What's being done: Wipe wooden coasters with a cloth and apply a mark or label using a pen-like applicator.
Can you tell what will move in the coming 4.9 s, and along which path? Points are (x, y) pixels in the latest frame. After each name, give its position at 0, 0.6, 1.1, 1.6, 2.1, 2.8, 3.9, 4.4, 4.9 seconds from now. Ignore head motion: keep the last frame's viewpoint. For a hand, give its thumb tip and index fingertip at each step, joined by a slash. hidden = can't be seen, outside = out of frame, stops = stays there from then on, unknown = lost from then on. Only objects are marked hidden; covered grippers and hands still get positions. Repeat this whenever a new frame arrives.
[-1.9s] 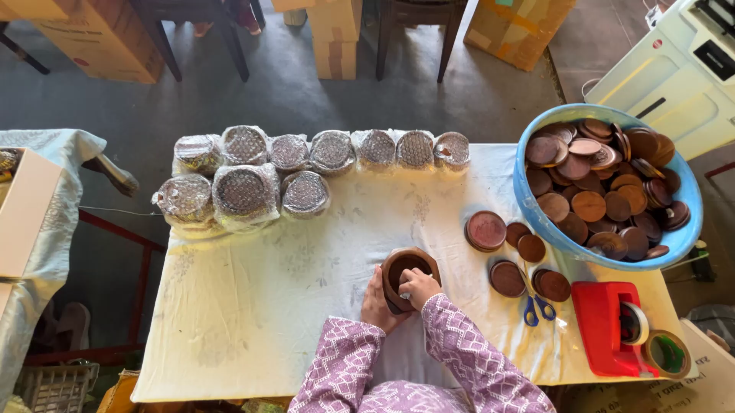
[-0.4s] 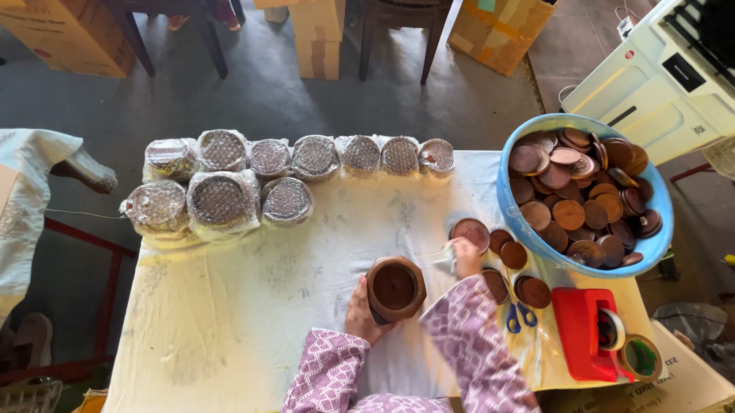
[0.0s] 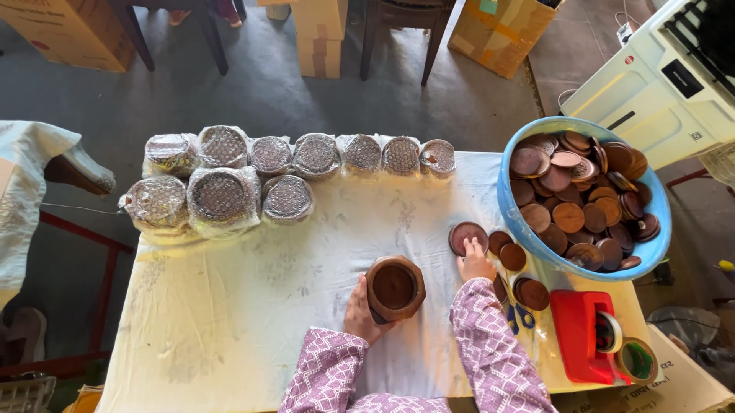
white wiping cloth: (442, 268) (438, 288) (416, 307) (405, 276) (392, 279) (392, 285) (379, 308) (390, 300) (386, 303)
reddish-brown round wooden coaster: (467, 239) (421, 256) (379, 289) (385, 287) (393, 286) (388, 296) (384, 285) (388, 283) (383, 289)
left hand: (398, 322)/(361, 276) (361, 274)/(344, 258) (346, 266)/(380, 258) (367, 268)/(398, 266) (377, 266)/(403, 259) (370, 266)/(398, 263) (361, 266)/(387, 256) (367, 263)/(396, 257) (365, 270)/(390, 260)
right hand: (456, 260)/(466, 238) (430, 277)/(433, 264) (390, 314)/(398, 302) (389, 305)/(381, 287) (395, 297)/(388, 276) (387, 301)/(377, 282) (381, 323)/(374, 298) (389, 314)/(380, 293) (384, 323)/(375, 298)

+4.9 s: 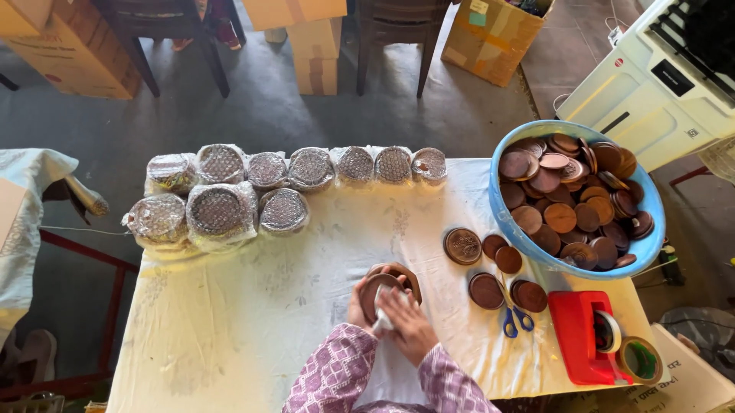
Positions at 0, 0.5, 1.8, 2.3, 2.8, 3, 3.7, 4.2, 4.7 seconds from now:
white wiping cloth: (384, 310) (380, 291) (426, 277) (391, 283) (419, 263) (419, 279) (428, 282) (392, 307) (404, 284)
reddish-brown round wooden coaster: (381, 296) (385, 291) (389, 286) (384, 286) (411, 285) (398, 285) (398, 284) (389, 284) (398, 284)
left hand: (363, 277)/(387, 267) (370, 280)/(392, 268) (383, 282)/(386, 269) (367, 278)/(393, 268) (400, 283)/(408, 266) (419, 301)/(408, 267) (381, 275)/(386, 261) (360, 278)/(389, 271) (387, 277)/(399, 262)
right hand: (383, 330)/(373, 305) (380, 307)/(379, 275) (426, 281)/(424, 272) (388, 300)/(393, 268) (424, 275)/(420, 258) (425, 279)/(400, 271) (424, 282)/(431, 275) (396, 318)/(390, 289) (404, 295)/(407, 270)

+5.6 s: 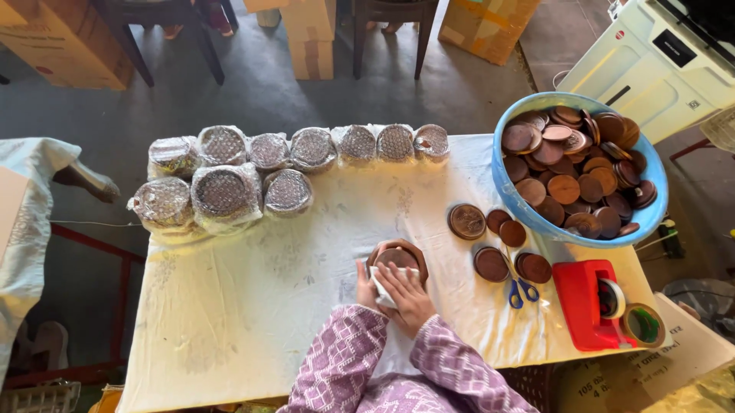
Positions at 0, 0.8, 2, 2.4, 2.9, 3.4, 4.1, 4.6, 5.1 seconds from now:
white wiping cloth: (387, 286) (419, 260) (384, 289) (421, 262) (429, 263) (422, 251) (427, 288) (420, 292) (415, 292)
reddish-brown round wooden coaster: (395, 267) (409, 272) (394, 273) (410, 279) (405, 280) (418, 271) (405, 274) (391, 268) (388, 263)
left hand: (356, 261)/(394, 255) (442, 311)/(428, 259) (363, 259)/(389, 244) (415, 278)/(411, 250) (396, 274)/(398, 265) (425, 300)/(413, 262) (343, 314)/(335, 298) (406, 319)/(402, 277) (407, 312)/(397, 276)
right hand: (378, 305)/(377, 271) (440, 260)/(414, 255) (384, 302)/(376, 273) (430, 271)/(411, 258) (425, 269)/(432, 253) (426, 262)/(425, 247) (427, 285)/(432, 282) (420, 295)/(418, 269) (412, 297)/(407, 274)

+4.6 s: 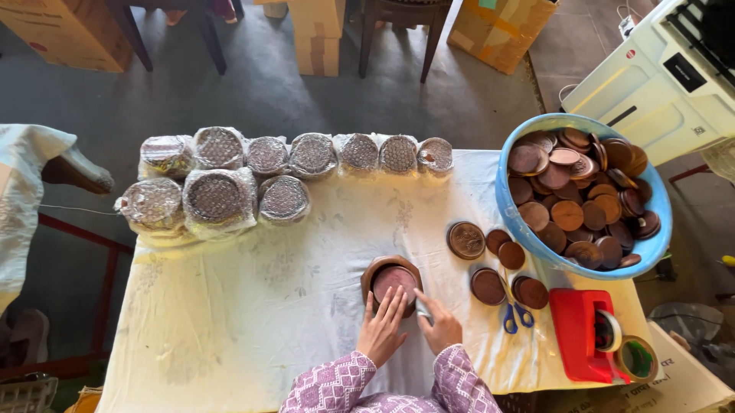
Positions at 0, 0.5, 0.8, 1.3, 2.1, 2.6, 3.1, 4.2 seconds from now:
white wiping cloth: (421, 310) (416, 308) (460, 262) (460, 253) (427, 287) (388, 294) (377, 320) (409, 280)
dark brown grained wooden coaster: (466, 240) (466, 240) (466, 240) (471, 237) (386, 294) (404, 300) (395, 294) (406, 283)
left hand: (405, 336)/(404, 293) (406, 328)/(399, 290) (403, 321)/(391, 291) (364, 315)/(363, 299) (359, 275)/(392, 262) (391, 284)/(416, 270) (371, 276)/(403, 263) (397, 289)/(405, 265)
right hand: (421, 313)/(421, 286) (412, 313)/(409, 289) (455, 263)/(459, 245) (459, 263)/(463, 239) (422, 291)/(425, 271) (392, 305)/(398, 273) (376, 332)/(377, 299) (402, 302)/(405, 272)

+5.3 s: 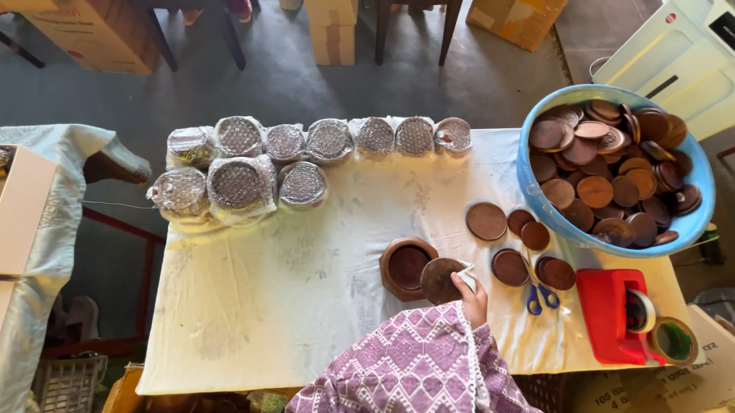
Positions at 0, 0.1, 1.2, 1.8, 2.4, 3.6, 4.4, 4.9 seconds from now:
white wiping cloth: (466, 279) (466, 279) (419, 301) (432, 291) (399, 294) (431, 285) (412, 282) (436, 285)
dark brown grained wooden coaster: (443, 281) (443, 280) (395, 286) (410, 285) (405, 294) (413, 286) stops
left hand: outside/(390, 351) (427, 396)/(394, 338) (369, 266)/(395, 248) (399, 271)/(396, 255) (370, 266)/(400, 252) (384, 263)/(391, 250) (388, 270)/(425, 262) (449, 334)/(433, 286)
right hand: (456, 275)/(456, 268) (457, 274)/(457, 267) (415, 316)/(414, 289) (422, 294)/(424, 277) (397, 312)/(387, 285) (431, 275)/(427, 267) (417, 296)/(419, 269) (446, 274)/(432, 266)

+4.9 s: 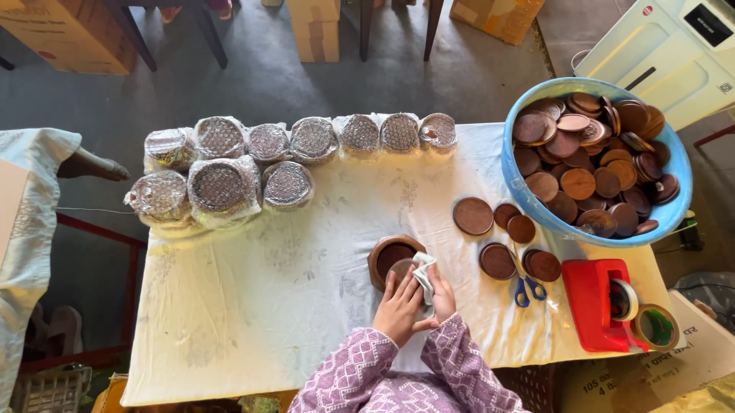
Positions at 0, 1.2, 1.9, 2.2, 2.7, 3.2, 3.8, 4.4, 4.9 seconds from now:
white wiping cloth: (425, 276) (420, 263) (421, 288) (445, 266) (471, 265) (470, 237) (443, 250) (453, 240) (446, 248)
dark brown grained wooden coaster: (405, 281) (421, 281) (403, 294) (398, 260) (400, 257) stops
plain brown round wooden coaster: (473, 216) (473, 216) (473, 216) (473, 216) (473, 216) (473, 216) (451, 233) (451, 244) (417, 266)
left hand: (439, 325)/(423, 278) (432, 300)/(425, 262) (414, 326)/(389, 268) (410, 284)/(381, 243) (408, 287)/(393, 242) (389, 286)/(362, 254) (355, 294)/(341, 274) (364, 298)/(358, 282) (359, 269)/(381, 260)
right hand: (434, 265)/(420, 258) (445, 271)/(417, 258) (421, 281)/(413, 273) (455, 260)/(452, 256) (481, 259)/(480, 253) (467, 239)/(473, 228) (440, 250)/(447, 246) (442, 247)/(466, 223) (433, 255)/(435, 254)

